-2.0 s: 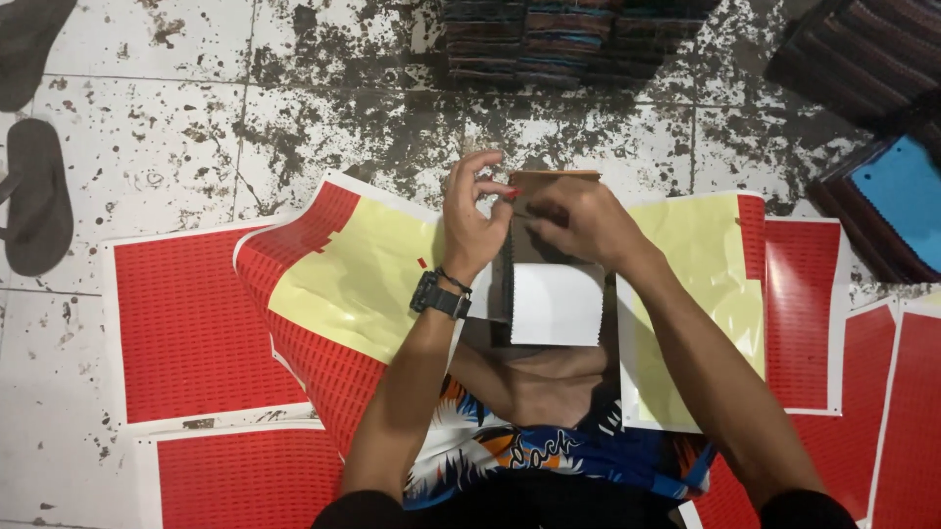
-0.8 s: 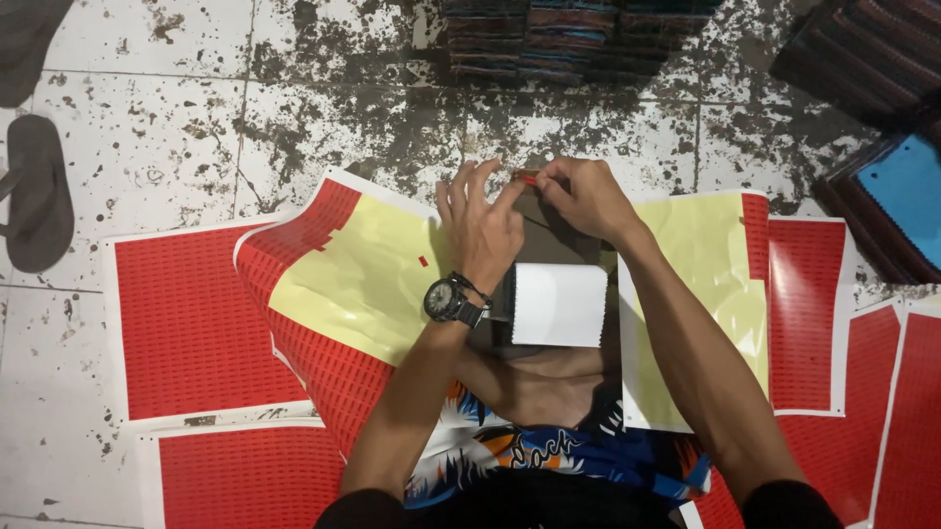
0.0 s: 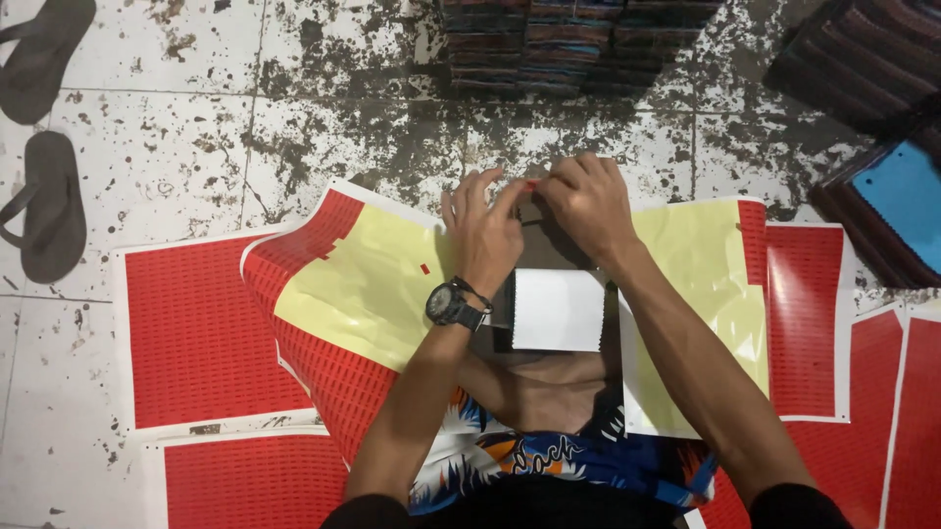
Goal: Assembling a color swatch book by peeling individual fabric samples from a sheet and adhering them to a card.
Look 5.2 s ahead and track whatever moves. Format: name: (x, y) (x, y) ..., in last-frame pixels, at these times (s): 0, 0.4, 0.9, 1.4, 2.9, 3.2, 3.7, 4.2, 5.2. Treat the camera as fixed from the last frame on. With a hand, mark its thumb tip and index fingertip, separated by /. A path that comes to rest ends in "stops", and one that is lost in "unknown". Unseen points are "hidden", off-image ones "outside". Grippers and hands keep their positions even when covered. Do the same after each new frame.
small red sticker: hidden hidden hidden hidden (519, 203) (526, 189) (524, 184) hidden hidden
left hand: (508, 215)/(522, 184) (501, 218)/(507, 163) (501, 214)/(507, 167) (504, 217)/(515, 201) (501, 206)/(497, 154) (504, 206)/(515, 185) (516, 214)/(522, 191) (515, 218)/(524, 190) (529, 160)/(540, 141)
right hand: (541, 183)/(549, 188) (541, 209)/(537, 201) (537, 201)/(536, 201) (540, 191)/(543, 194) (536, 214)/(533, 209) (541, 197)/(539, 197) (536, 192)/(539, 193) (540, 189)/(544, 187) (538, 225)/(533, 222)

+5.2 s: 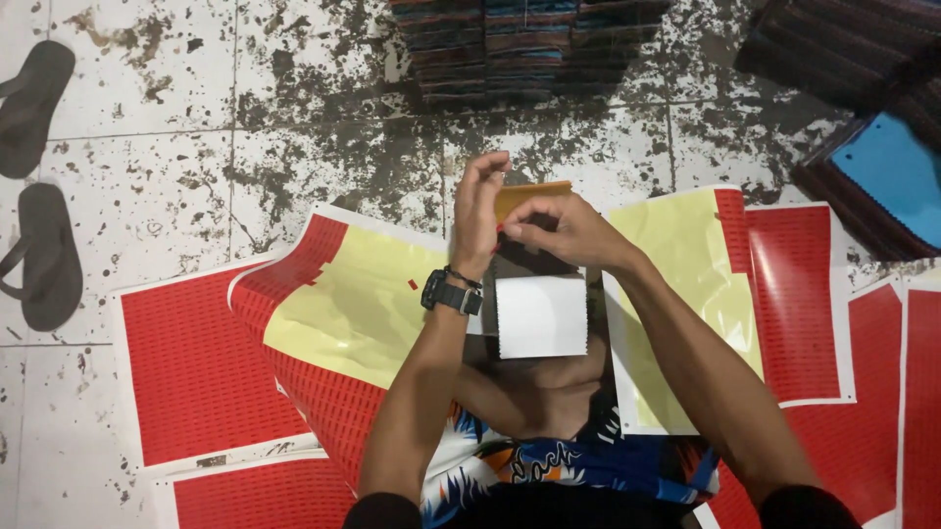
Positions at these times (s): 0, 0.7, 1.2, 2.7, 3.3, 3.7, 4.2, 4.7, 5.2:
small red sticker: (500, 228) (500, 194) (501, 190) hidden hidden hidden hidden hidden hidden
small red sticker: hidden hidden hidden (490, 234) (498, 199) (499, 194) hidden hidden hidden
left hand: (498, 173)/(509, 152) (492, 216)/(492, 209) (494, 220)/(498, 202) (460, 168)/(465, 155) (491, 223)/(496, 211) (495, 222)/(499, 202) (478, 213)/(474, 197) (492, 200)/(498, 232) (477, 195)/(497, 194)
right hand: (513, 237)/(509, 234) (511, 204)/(508, 202) (524, 199)/(522, 176) (509, 240)/(506, 241) (509, 202)/(515, 209) (531, 210)/(521, 169) (520, 196)/(529, 200) (527, 273)/(523, 244) (526, 212)/(517, 193)

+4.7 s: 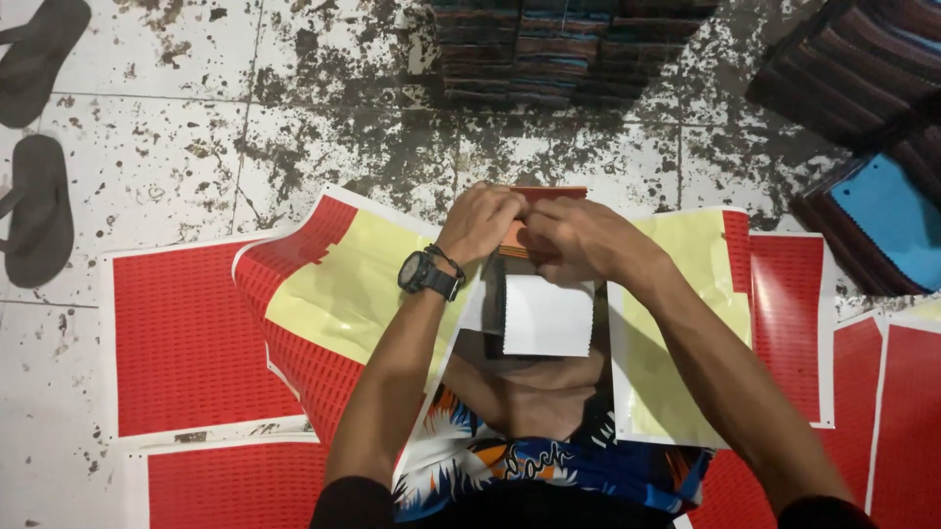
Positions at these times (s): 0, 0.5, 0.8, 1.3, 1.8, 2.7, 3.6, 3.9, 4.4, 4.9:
fabric swatch book: (545, 273) (549, 274) (548, 272) (544, 266) (551, 258) (586, 250) stops
red sticker sheet with yellow backing: (694, 319) (694, 319) (694, 319) (694, 319) (694, 319) (701, 342) (712, 337) stops
small red sticker: hidden hidden hidden hidden hidden hidden (749, 302) (745, 291) (739, 274) (733, 256)
left hand: (518, 195)/(519, 228) (504, 188)/(522, 190) (495, 181)/(531, 198) (500, 191)/(525, 203) (524, 214)/(535, 201) (719, 353)/(728, 309) (742, 306)/(734, 299) (717, 337)/(730, 292) (719, 315)/(707, 244) (751, 316)/(721, 253)
right hand: (545, 271)/(544, 241) (552, 209)/(541, 191) (568, 232)/(560, 221) (552, 336)/(546, 330) (542, 334)/(533, 299) (726, 308)/(738, 309) (737, 337)/(749, 309) (721, 309)/(736, 309) (742, 313)/(750, 313) (747, 328)/(752, 309)

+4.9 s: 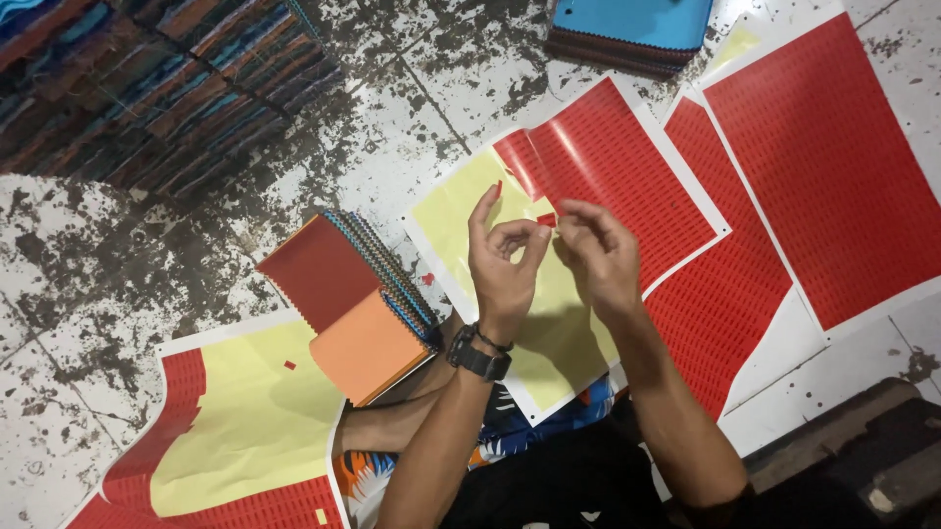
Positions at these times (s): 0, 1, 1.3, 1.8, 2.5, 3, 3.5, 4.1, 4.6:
red sticker sheet with yellow backing: (532, 270) (532, 270) (532, 270) (536, 272) (534, 274) (540, 273) (540, 273) (540, 274) (549, 260)
small red sticker: (498, 187) (477, 173) (483, 183) (473, 175) (458, 164) (450, 170) (441, 168) (434, 166) (427, 164)
small red sticker: (545, 220) (513, 186) hidden hidden hidden hidden hidden hidden (453, 168)
small red sticker: hidden (546, 236) hidden hidden hidden hidden hidden hidden (478, 195)
left hand: (549, 231)/(491, 188) (543, 233)/(471, 173) (529, 224)/(472, 178) (543, 244)/(502, 180) (528, 221)/(485, 169) (517, 212)/(467, 170) (503, 202)/(449, 167) (534, 227)/(489, 179) (408, 207)/(425, 176)
right hand: (567, 230)/(566, 204) (574, 228)/(549, 231) (552, 196)/(561, 186) (540, 203)/(552, 200) (540, 205)/(553, 194) (539, 208)/(544, 204) (537, 202)/(555, 184) (537, 197)/(543, 194) (472, 265)/(495, 223)

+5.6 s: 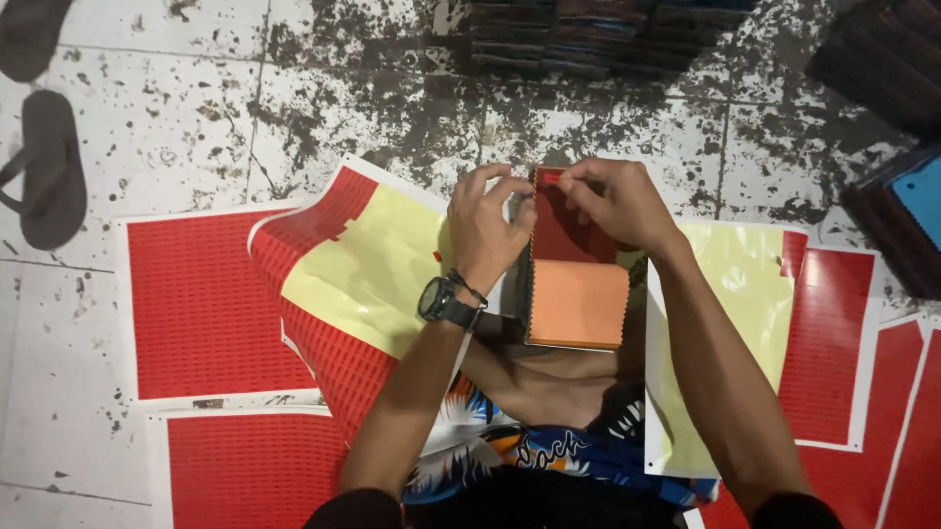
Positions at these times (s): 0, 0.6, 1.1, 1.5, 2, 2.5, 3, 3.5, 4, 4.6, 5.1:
small red sticker: hidden hidden hidden hidden hidden hidden hidden hidden (531, 184) (551, 176) (547, 170)
left hand: (528, 204)/(528, 192) (531, 207)/(535, 182) (529, 211)/(540, 181) (520, 207)/(526, 167) (525, 204)/(533, 159) (540, 196)/(531, 166) (535, 203)/(540, 183) (534, 207)/(547, 184) (511, 199)/(513, 145) (534, 193)/(531, 160) (538, 200)/(543, 179)
right hand: (568, 188)/(559, 187) (556, 188)/(552, 187) (575, 174)/(576, 153) (571, 171)/(571, 174) (560, 200)/(558, 193) (560, 185)/(560, 187) (563, 184)/(568, 183) (568, 177)/(569, 160) (561, 235)/(563, 216) (568, 182)/(568, 185) (559, 181)/(561, 183)

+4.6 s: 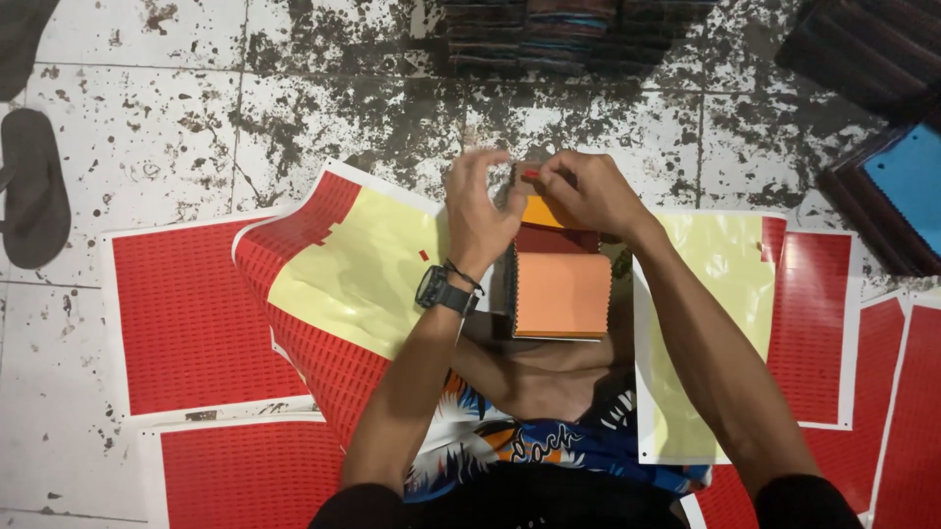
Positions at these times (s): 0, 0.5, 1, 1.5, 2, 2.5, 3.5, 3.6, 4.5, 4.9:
small red sticker: hidden hidden hidden (520, 193) (524, 187) (525, 172) (527, 172) hidden hidden hidden
small red sticker: hidden hidden hidden (490, 231) (494, 228) hidden hidden (491, 232) (532, 181) (524, 174)
left hand: (514, 192)/(510, 158) (517, 199)/(522, 178) (519, 201)/(526, 167) (499, 186)/(489, 141) (507, 182)/(498, 140) (520, 204)/(519, 195) (512, 203)/(514, 173) (497, 177)/(495, 152) (503, 178)/(506, 164) (518, 201)/(514, 194)
right hand: (547, 180)/(546, 183) (537, 179)/(539, 181) (545, 173)/(555, 169) (537, 203)/(537, 192) (541, 200)/(537, 196) (540, 178)/(539, 183) (549, 171)/(547, 176) (545, 191)/(551, 195) (548, 190)/(541, 187) (537, 180)/(535, 183)

